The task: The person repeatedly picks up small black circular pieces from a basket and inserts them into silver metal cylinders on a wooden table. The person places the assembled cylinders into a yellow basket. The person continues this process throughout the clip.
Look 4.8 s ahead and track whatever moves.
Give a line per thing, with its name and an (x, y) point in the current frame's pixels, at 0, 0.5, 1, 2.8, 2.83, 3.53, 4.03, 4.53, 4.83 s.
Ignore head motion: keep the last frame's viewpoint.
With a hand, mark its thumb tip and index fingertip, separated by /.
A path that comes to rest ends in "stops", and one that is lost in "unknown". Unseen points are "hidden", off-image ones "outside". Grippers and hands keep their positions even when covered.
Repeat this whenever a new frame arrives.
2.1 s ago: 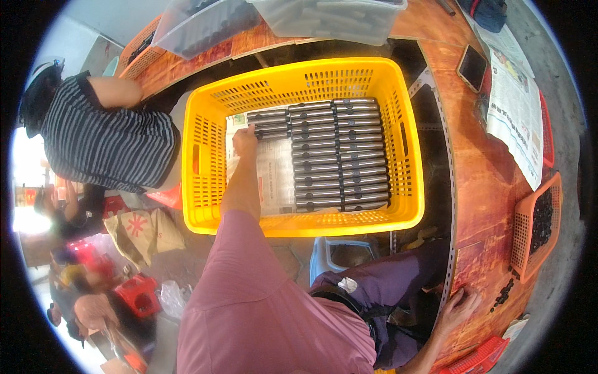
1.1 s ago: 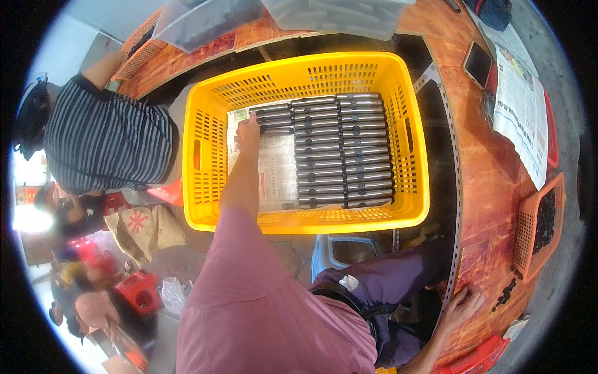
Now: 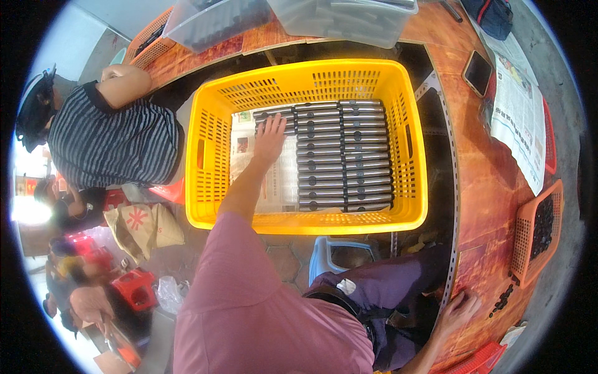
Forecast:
left hand: (284, 135)/(284, 118) (283, 137)/(285, 119) (269, 141)/(256, 127) (274, 143)/(271, 132) (275, 143)/(273, 132) (273, 135)/(275, 129) (275, 130)/(272, 121) (320, 114)/(320, 98) (451, 287)/(460, 287)
right hand: (465, 293)/(467, 292) (465, 293)/(467, 291) (465, 294)/(467, 292) (466, 293)/(468, 291) (466, 293)/(468, 291) (461, 294)/(463, 292) (454, 288)/(456, 289) (478, 332)/(481, 333) (467, 371)/(471, 370)

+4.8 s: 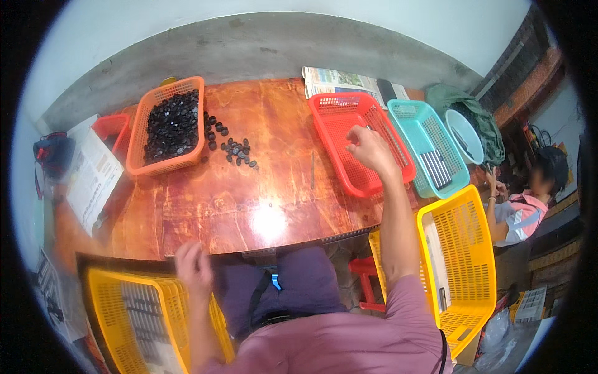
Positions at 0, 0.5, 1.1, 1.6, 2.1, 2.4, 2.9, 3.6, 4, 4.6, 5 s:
silver metal cylinder with black ends: hidden (336, 158) (349, 151) (345, 155) (355, 137) (316, 169) (253, 199) stops
small black oval button piece: hidden hidden hidden hidden hidden hidden (246, 163) (246, 163) (255, 170) stops
left hand: (200, 253)/(196, 246) (238, 216)/(238, 212) (237, 214)/(238, 210) (236, 216)/(236, 211) (240, 214)/(239, 206) (256, 211)/(250, 195) (251, 195)/(252, 183) (247, 194)/(248, 182) (244, 192)/(249, 182) (239, 191)/(250, 183) (239, 190)/(249, 179)
right hand: (345, 147)/(347, 138) (341, 165)/(350, 157) (356, 164)/(360, 153) (353, 166)/(354, 162) (363, 155)/(368, 147) (315, 190)/(323, 178) (266, 200)/(269, 197) (259, 169)/(261, 165) (264, 178)/(265, 165) stops

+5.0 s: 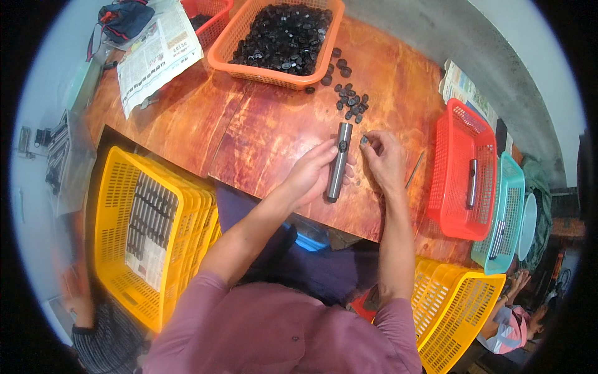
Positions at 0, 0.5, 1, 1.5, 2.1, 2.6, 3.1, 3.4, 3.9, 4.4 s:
silver metal cylinder with black ends: (338, 163) (340, 163) (336, 186) (334, 213) (343, 172) (341, 156) (344, 162) (338, 161) (340, 168) (335, 159)
small black oval button piece: (364, 140) (348, 152) (347, 175) hidden hidden hidden hidden hidden hidden hidden
left hand: (334, 146)/(348, 139) (337, 148)/(350, 141) (338, 166)/(352, 174) (343, 184)/(353, 204) (347, 178)/(350, 166) (340, 165)/(349, 150) (341, 172)/(350, 156) (339, 170)/(346, 155) (336, 180)/(341, 166) (339, 167)/(344, 153)
right hand: (365, 145)/(369, 136) (350, 161)/(353, 149) (358, 169)/(361, 157) (354, 179)/(351, 173) (373, 163)/(368, 154) (365, 161)/(365, 152) (365, 170)/(366, 162) (356, 132)/(360, 133) (354, 137)/(359, 137) (351, 126)/(360, 126)

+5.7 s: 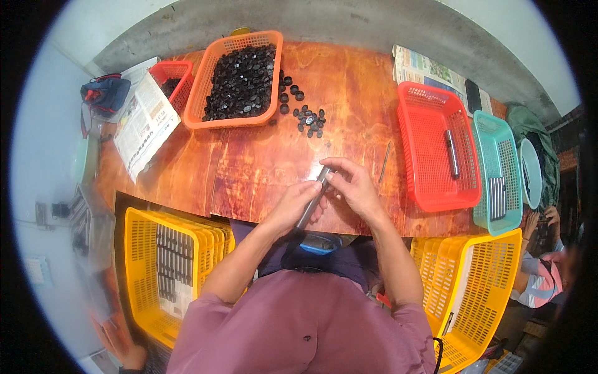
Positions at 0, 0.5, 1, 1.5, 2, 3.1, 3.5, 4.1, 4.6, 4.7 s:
silver metal cylinder with black ends: (313, 198) (314, 207) (320, 194) (318, 191) (318, 175) (320, 179) (316, 185) (320, 184) (309, 184) (300, 181)
left hand: (317, 182)/(326, 196) (317, 180)/(327, 201) (318, 177)/(331, 189) (321, 178)/(328, 196) (324, 183)/(321, 172) (320, 189)/(321, 173) (319, 193)/(321, 175) (319, 193)/(322, 171) (306, 177)/(322, 177) (298, 176)/(313, 175)
right hand: (327, 179)/(323, 165) (325, 177)/(323, 170) (337, 167)/(331, 159) (332, 173)/(327, 166) (342, 166)/(337, 160) (329, 159)/(334, 160) (330, 152)/(334, 153) (335, 148)/(338, 150) (348, 137)/(347, 149) (347, 138)/(346, 149)

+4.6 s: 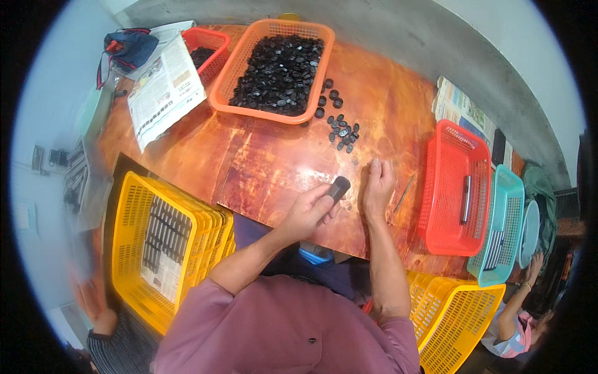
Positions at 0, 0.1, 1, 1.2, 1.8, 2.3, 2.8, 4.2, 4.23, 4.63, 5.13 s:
silver metal cylinder with black ends: (329, 200) (320, 195) (164, 277) (174, 272) (174, 263) (173, 264) (170, 259) hidden hidden hidden hidden
silver metal cylinder with black ends: (465, 199) (465, 199) hidden hidden hidden hidden hidden (461, 183) (457, 182) (345, 197) (332, 193)
left hand: (329, 194)/(342, 195) (320, 191)/(333, 190) (157, 275)/(159, 276) (168, 273)/(168, 276) (170, 263)/(173, 264) (171, 257)/(175, 257) (170, 260)/(165, 261) (324, 215)/(325, 208) (324, 214)/(325, 207) (341, 192)/(346, 183) (330, 183)/(337, 175)
right hand: (376, 159)/(371, 169) (373, 159)/(369, 169) (386, 150)/(388, 161) (391, 150)/(392, 158) (395, 142)/(399, 153) (392, 142)/(395, 152) (382, 158)/(383, 162) (455, 179)/(463, 181) (452, 177)/(461, 177) (341, 199)/(353, 189) (337, 203)/(344, 191)

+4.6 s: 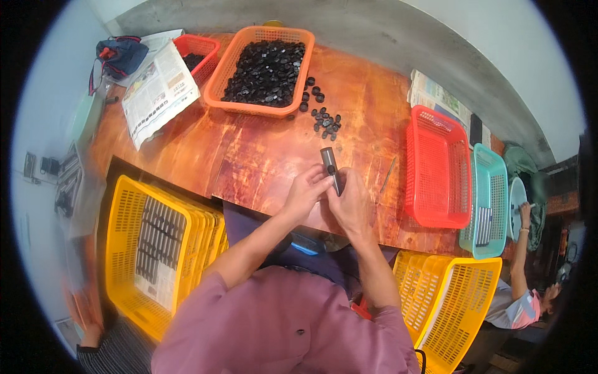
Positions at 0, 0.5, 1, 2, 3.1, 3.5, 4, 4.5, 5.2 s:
silver metal cylinder with black ends: (334, 178) (322, 178) (317, 178) (320, 180) (320, 185) (320, 186) (318, 197) (320, 214) (327, 193)
small black oval button piece: (333, 137) (333, 137) (332, 138) (333, 158) (334, 175) (323, 176) hidden hidden hidden
left hand: (329, 177)/(332, 169) (318, 169)/(324, 163) (316, 170)/(322, 162) (319, 174)/(326, 162) (319, 178)/(328, 166) (318, 176)/(329, 165) (321, 180)/(331, 189) (330, 189)/(336, 208) (330, 191)/(334, 187)
right hand: (329, 182)/(340, 173) (326, 187)/(331, 177) (337, 144)/(342, 135) (335, 161)/(335, 152) (338, 183)/(340, 172) (327, 182)/(330, 172) (342, 179)/(343, 171) (336, 182)/(335, 182) (348, 176)/(346, 171)

